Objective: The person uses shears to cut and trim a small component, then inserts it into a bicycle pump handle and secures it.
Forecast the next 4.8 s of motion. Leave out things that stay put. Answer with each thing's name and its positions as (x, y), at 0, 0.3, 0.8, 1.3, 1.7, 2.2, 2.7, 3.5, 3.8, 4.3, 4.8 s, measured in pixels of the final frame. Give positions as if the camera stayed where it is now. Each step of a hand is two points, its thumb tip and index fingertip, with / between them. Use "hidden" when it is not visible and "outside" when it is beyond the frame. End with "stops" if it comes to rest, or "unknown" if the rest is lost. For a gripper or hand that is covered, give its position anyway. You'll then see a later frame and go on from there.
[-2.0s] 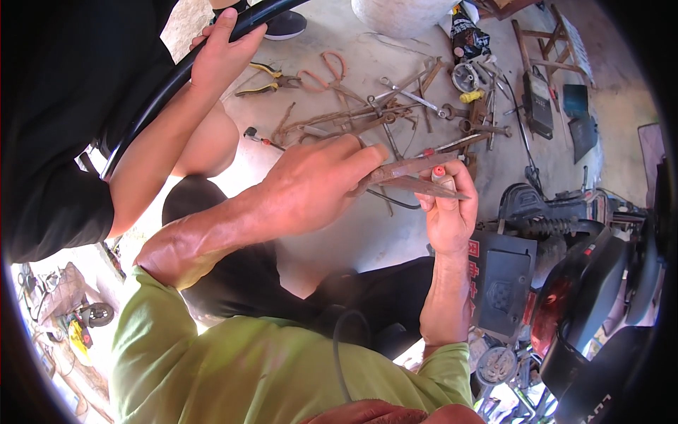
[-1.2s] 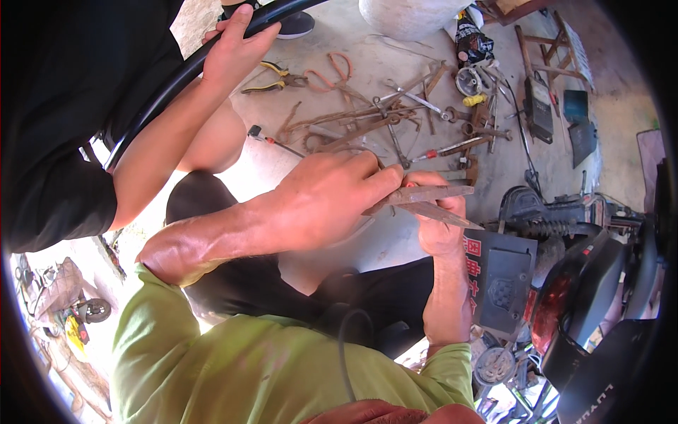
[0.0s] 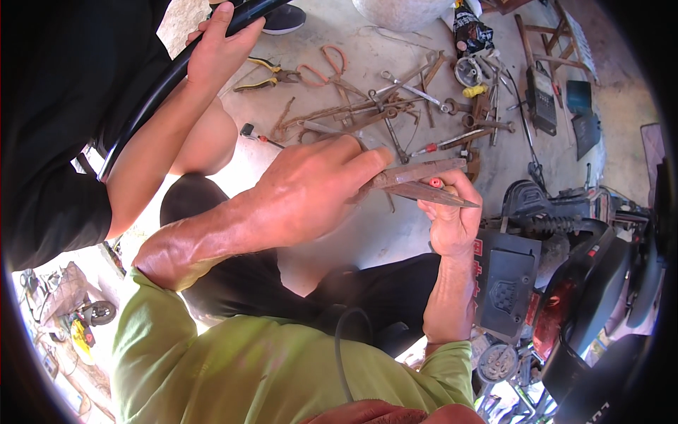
large rusty shears: (390, 179) (389, 183) (389, 175) (390, 180) (390, 181) (390, 177) (392, 177) (388, 177) (376, 163) (389, 170) (384, 176)
thin black hose with red-tipped fitting: (435, 183) (435, 184) (437, 178) (440, 177) (439, 177) (438, 173) (441, 173) (442, 173) (432, 170) (435, 180) (429, 185)
left hand: (350, 185)/(388, 157) (350, 187)/(387, 158) (349, 185)/(391, 154) (349, 188)/(386, 155) (348, 188)/(385, 155) (349, 186)/(386, 151) (351, 185)/(387, 150) (350, 185)/(384, 150) (352, 181)/(377, 146) (354, 177)/(393, 147) (350, 183)/(393, 155)
right hand: (436, 193)/(419, 181) (441, 190)/(420, 179) (441, 192)/(423, 178) (432, 190)/(435, 169) (429, 190)/(437, 171) (420, 185)/(437, 168) (424, 187)/(441, 169) (424, 183)/(441, 170) (424, 177)/(430, 163) (447, 182)/(418, 172) (437, 195)/(415, 177)

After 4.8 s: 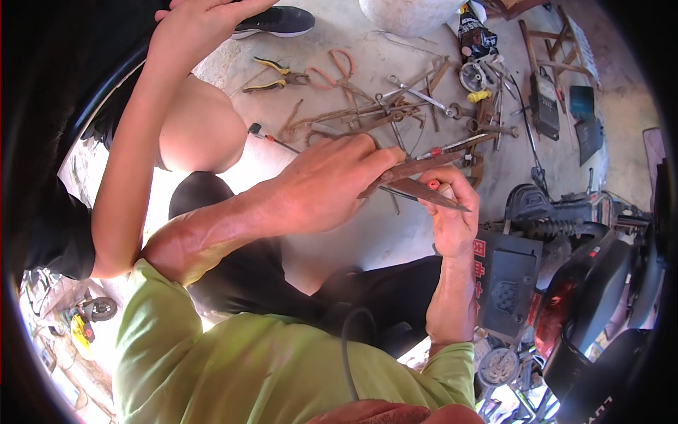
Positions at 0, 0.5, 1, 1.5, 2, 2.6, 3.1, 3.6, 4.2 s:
large rusty shears: (391, 176) (395, 181) (395, 181) (395, 183) (394, 182) (386, 159) (382, 128) (381, 134) (379, 121)
thin black hose with red-tipped fitting: (433, 185) (438, 190) (442, 190) (441, 192) (441, 191) (433, 199) (419, 183) (405, 179) (428, 185)
left hand: (358, 182)/(399, 156) (360, 187)/(403, 161) (360, 189)/(405, 161) (359, 189)/(404, 162) (356, 189)/(402, 160) (357, 166)/(384, 141) (393, 188)/(408, 140) (389, 179)/(403, 144) (392, 169)/(406, 134)
right hand: (442, 194)/(420, 178) (452, 196)/(419, 187) (452, 197)/(423, 188) (449, 205)/(422, 188) (452, 208)/(424, 184) (439, 202)/(420, 194) (411, 191)/(416, 170) (395, 183)/(406, 165) (412, 193)/(420, 172)

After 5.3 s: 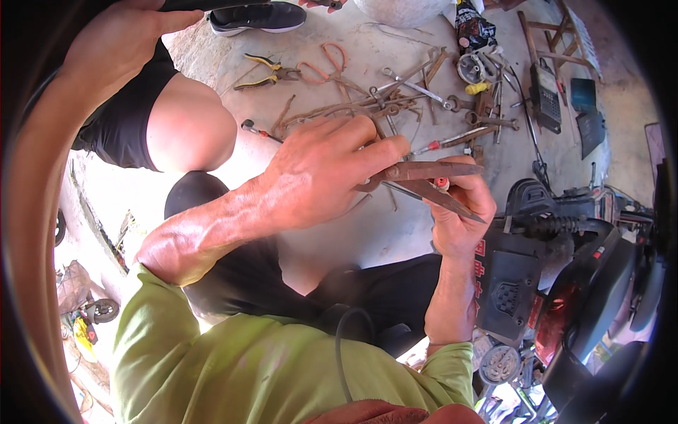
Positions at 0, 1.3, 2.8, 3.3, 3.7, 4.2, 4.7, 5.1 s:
large rusty shears: (398, 175) (393, 182) (397, 180) (397, 181) (398, 182) (400, 179) (388, 145) (375, 166)
thin black hose with red-tipped fitting: (441, 183) (438, 189) (447, 187) (450, 188) (453, 186) (454, 189) (450, 175) (463, 161)
left hand: (362, 171)/(406, 145) (354, 179)/(393, 154) (357, 177)/(397, 149) (359, 180)/(394, 156) (356, 182)/(394, 160) (360, 181)/(391, 159) (371, 177)/(383, 138) (387, 190)/(366, 174)
right hand: (425, 195)/(434, 173) (422, 205)/(430, 182) (428, 200)/(443, 182) (426, 196)/(447, 182) (429, 194)/(450, 182) (434, 186)/(456, 171) (431, 181)/(446, 160) (463, 169)/(452, 149)

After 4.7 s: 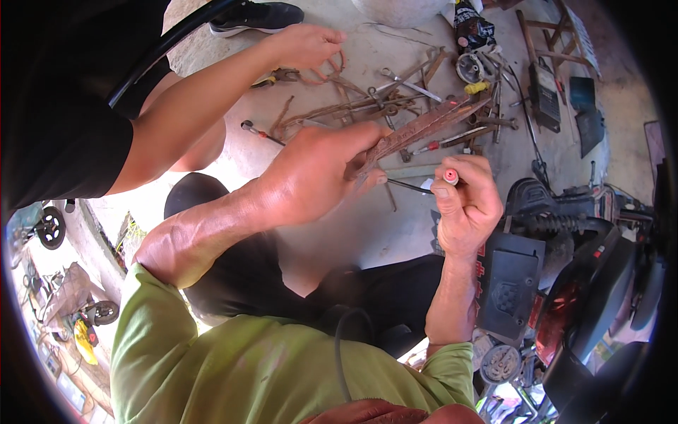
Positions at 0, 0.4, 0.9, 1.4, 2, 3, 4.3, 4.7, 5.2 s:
large rusty shears: (388, 146) (375, 167) (391, 204) (367, 163) (364, 162) (351, 155) (355, 155) (356, 150) (351, 148)
thin black hose with red-tipped fitting: (450, 176) (463, 161) (471, 172) (466, 176) (460, 183) (444, 182) (453, 181) (456, 181) (444, 176)
left hand: (371, 178)/(383, 139) (387, 191)/(366, 175) (390, 223)/(389, 250) (342, 179)/(370, 140) (337, 170)/(369, 137) (327, 157)/(364, 127) (335, 158)/(372, 128) (336, 151)/(368, 127) (325, 148)/(359, 123)
right hand: (432, 182)/(446, 160) (463, 169)/(452, 149) (474, 176)/(458, 154) (468, 184)/(459, 163) (460, 190)/(455, 169) (444, 186)/(438, 173) (457, 193)/(442, 169) (460, 191)/(444, 168) (442, 185)/(438, 165)

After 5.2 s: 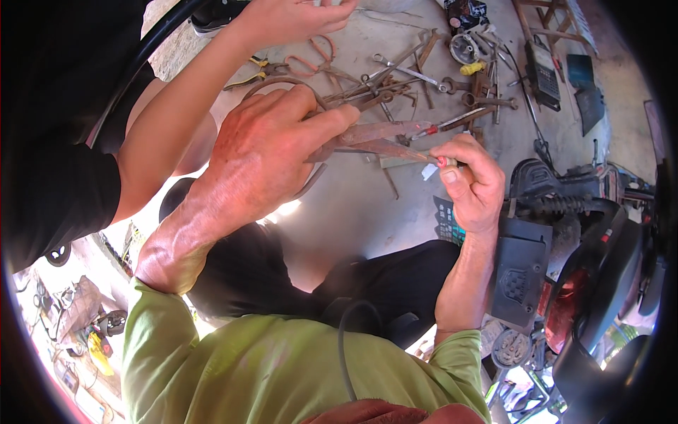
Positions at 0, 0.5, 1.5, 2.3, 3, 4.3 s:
large rusty shears: (341, 140) (349, 149) (360, 137) (326, 160) hidden (290, 171)
thin black hose with red-tipped fitting: (443, 162) (456, 170) (456, 167) (441, 128) (402, 72) (465, 82)
black bicycle pump: (150, 40) (150, 40) (150, 40) (150, 40) (150, 40) outside
left hand: (315, 142)/(348, 114) (331, 154)/(365, 120) (339, 153)/(365, 114) (315, 169)/(319, 155) (368, 116)/(380, 71) outside
right hand: (440, 173)/(436, 151) (457, 180)/(439, 161) (458, 176)/(441, 156) (447, 137)/(443, 115) (412, 74)/(401, 66) (465, 101)/(463, 79)

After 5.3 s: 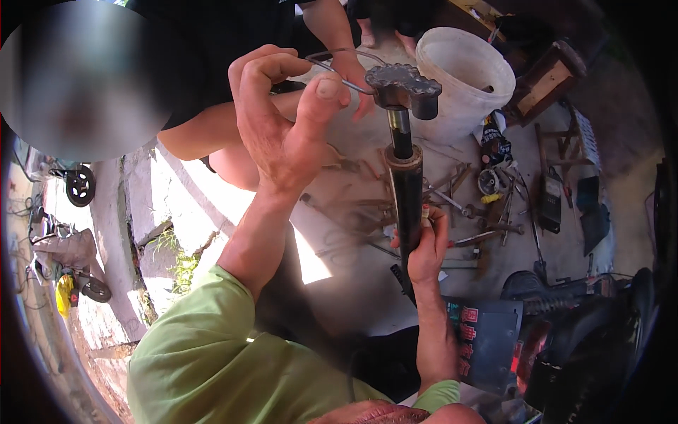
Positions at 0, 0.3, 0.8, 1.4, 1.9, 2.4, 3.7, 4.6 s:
thin black hose with red-tipped fitting: (426, 214) (414, 218) (379, 175) (378, 168) (384, 168) (386, 169) (405, 177) (412, 213)
black bicycle pump: (407, 196) (372, 193) (369, 217) (370, 180) (384, 153) (387, 158) (386, 195) (383, 221)
left hand: (337, 80)/(298, 64) (350, 79)/(365, 103) (380, 117)/(369, 151) (384, 118)/(379, 149) (388, 117)/(383, 149) (398, 120)/(391, 155) (411, 158)/(403, 155) (392, 168)/(387, 153)
right hand: (425, 218)/(421, 211) (417, 221)/(412, 219) (377, 187)/(387, 182) (375, 177)/(383, 179) (379, 174)/(388, 174) (383, 172)/(391, 167) (397, 166)/(401, 165) (410, 228)/(412, 227)

